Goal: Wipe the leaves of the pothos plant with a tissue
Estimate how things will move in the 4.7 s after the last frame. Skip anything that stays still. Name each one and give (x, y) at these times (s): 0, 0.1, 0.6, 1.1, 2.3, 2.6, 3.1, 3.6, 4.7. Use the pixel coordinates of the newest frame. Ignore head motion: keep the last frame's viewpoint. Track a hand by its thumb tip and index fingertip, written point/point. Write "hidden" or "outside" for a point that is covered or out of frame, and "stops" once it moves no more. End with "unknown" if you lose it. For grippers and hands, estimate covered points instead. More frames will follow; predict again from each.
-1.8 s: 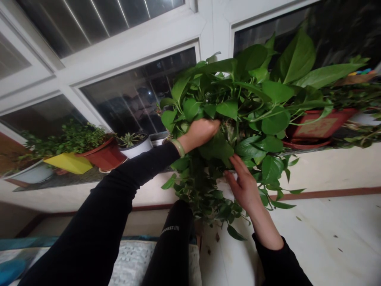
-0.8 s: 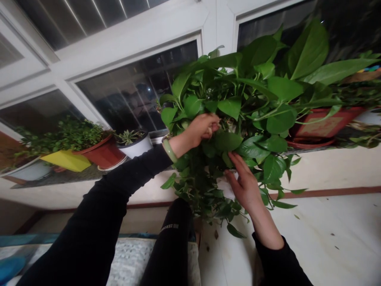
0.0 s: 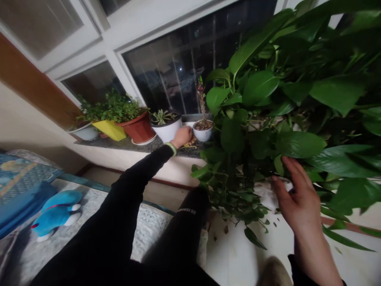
white tissue: (269, 195) (269, 195) (270, 192) (268, 198) (269, 196) (271, 196) (272, 195) (273, 196) (223, 167)
left hand: (190, 132)/(190, 133) (193, 133)/(191, 133) (192, 119)/(193, 121) (304, 118)/(330, 125) (303, 110)/(295, 115) (310, 110)/(300, 113) (254, 116)/(253, 115) (189, 135)/(190, 138) (235, 152)/(246, 150)
right hand: (273, 175)/(281, 155) (274, 176)/(282, 155) (275, 175)/(282, 156) (272, 176)/(277, 154) (274, 175)/(278, 155) (275, 175)/(281, 155) (276, 175)/(281, 156) (278, 177)/(284, 157) (224, 143)/(221, 135)

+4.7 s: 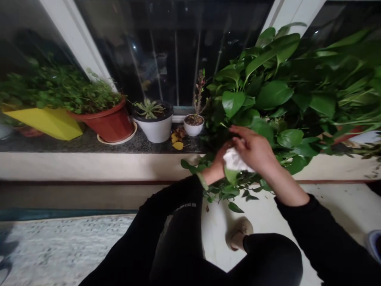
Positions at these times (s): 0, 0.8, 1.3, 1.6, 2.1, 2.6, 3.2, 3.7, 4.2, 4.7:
white tissue: (236, 160) (262, 163) (260, 162) (254, 156) (262, 153) (261, 155) (258, 158) (258, 158) (256, 159) (255, 162)
left hand: (239, 146)/(246, 143) (235, 149)/(235, 148) (235, 151)/(242, 146) (244, 157)/(250, 150) (227, 136)/(230, 136) (235, 135)/(236, 137) (216, 141)/(220, 140) (222, 135)/(225, 137) (190, 133)/(191, 136) (183, 131)/(185, 133)
right hand: (236, 139)/(229, 131) (262, 143)/(262, 130) (262, 143)/(264, 129) (248, 144)/(248, 133) (253, 133)/(253, 133) (253, 136)/(252, 137) (253, 140)/(251, 138) (253, 140)/(251, 139) (251, 141)/(249, 140) (250, 144)/(249, 141)

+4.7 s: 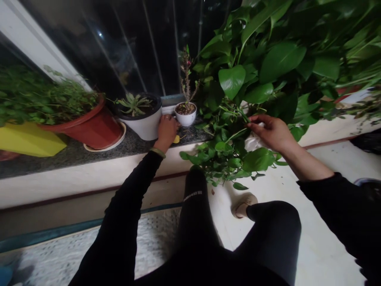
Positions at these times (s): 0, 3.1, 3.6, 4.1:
white tissue: (254, 141) (223, 198) (206, 198) (214, 173)
left hand: (175, 123)/(178, 125) (207, 169)/(209, 170) (206, 163)/(204, 159) (202, 156)/(209, 159)
right hand: (247, 125)/(246, 121) (221, 184)/(221, 186) (204, 189)/(205, 183) (215, 171)/(219, 167)

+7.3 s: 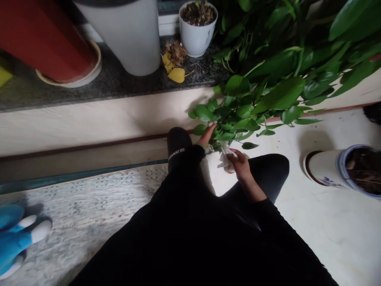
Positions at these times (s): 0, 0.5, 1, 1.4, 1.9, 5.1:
white tissue: (227, 157) (228, 155) (231, 143) (237, 164) (212, 163) (275, 79)
right hand: (226, 153)/(228, 151) (228, 151)/(229, 149) (229, 143)/(228, 137) (239, 164)/(232, 159) (215, 165)/(209, 160) (274, 35)/(258, 60)

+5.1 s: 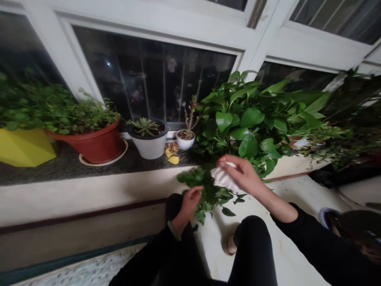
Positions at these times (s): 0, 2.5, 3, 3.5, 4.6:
white tissue: (226, 177) hidden hidden hidden (264, 175)
potted pothos plant: (241, 127) (259, 127) (259, 128) (266, 128) (265, 128)
left hand: (202, 192)/(202, 189) (228, 129)/(231, 134) (251, 140)/(255, 140) (244, 140)/(250, 142) (256, 165)/(259, 155)

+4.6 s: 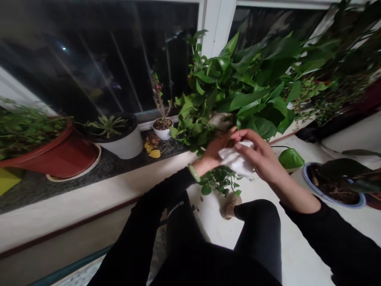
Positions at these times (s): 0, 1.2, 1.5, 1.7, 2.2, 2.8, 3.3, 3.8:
white tissue: (238, 159) (222, 162) (220, 151) (210, 154) (202, 137) (232, 117) (224, 117) (221, 118)
potted pothos plant: (235, 103) (235, 103) (235, 103) (235, 103) (235, 103) (244, 103) (243, 103) hidden
left hand: (236, 145)/(238, 133) (219, 156)/(225, 140) (208, 155)/(206, 143) (214, 162)/(212, 147) (201, 142)/(200, 141) (226, 117)/(230, 111) (234, 127)/(237, 127) (212, 118)/(218, 112)
right hand: (231, 145)/(230, 141) (216, 160)/(211, 153) (223, 160)/(221, 149) (217, 162)/(211, 149) (227, 134)/(221, 124) (253, 126)/(242, 122) (250, 128)/(242, 127) unknown

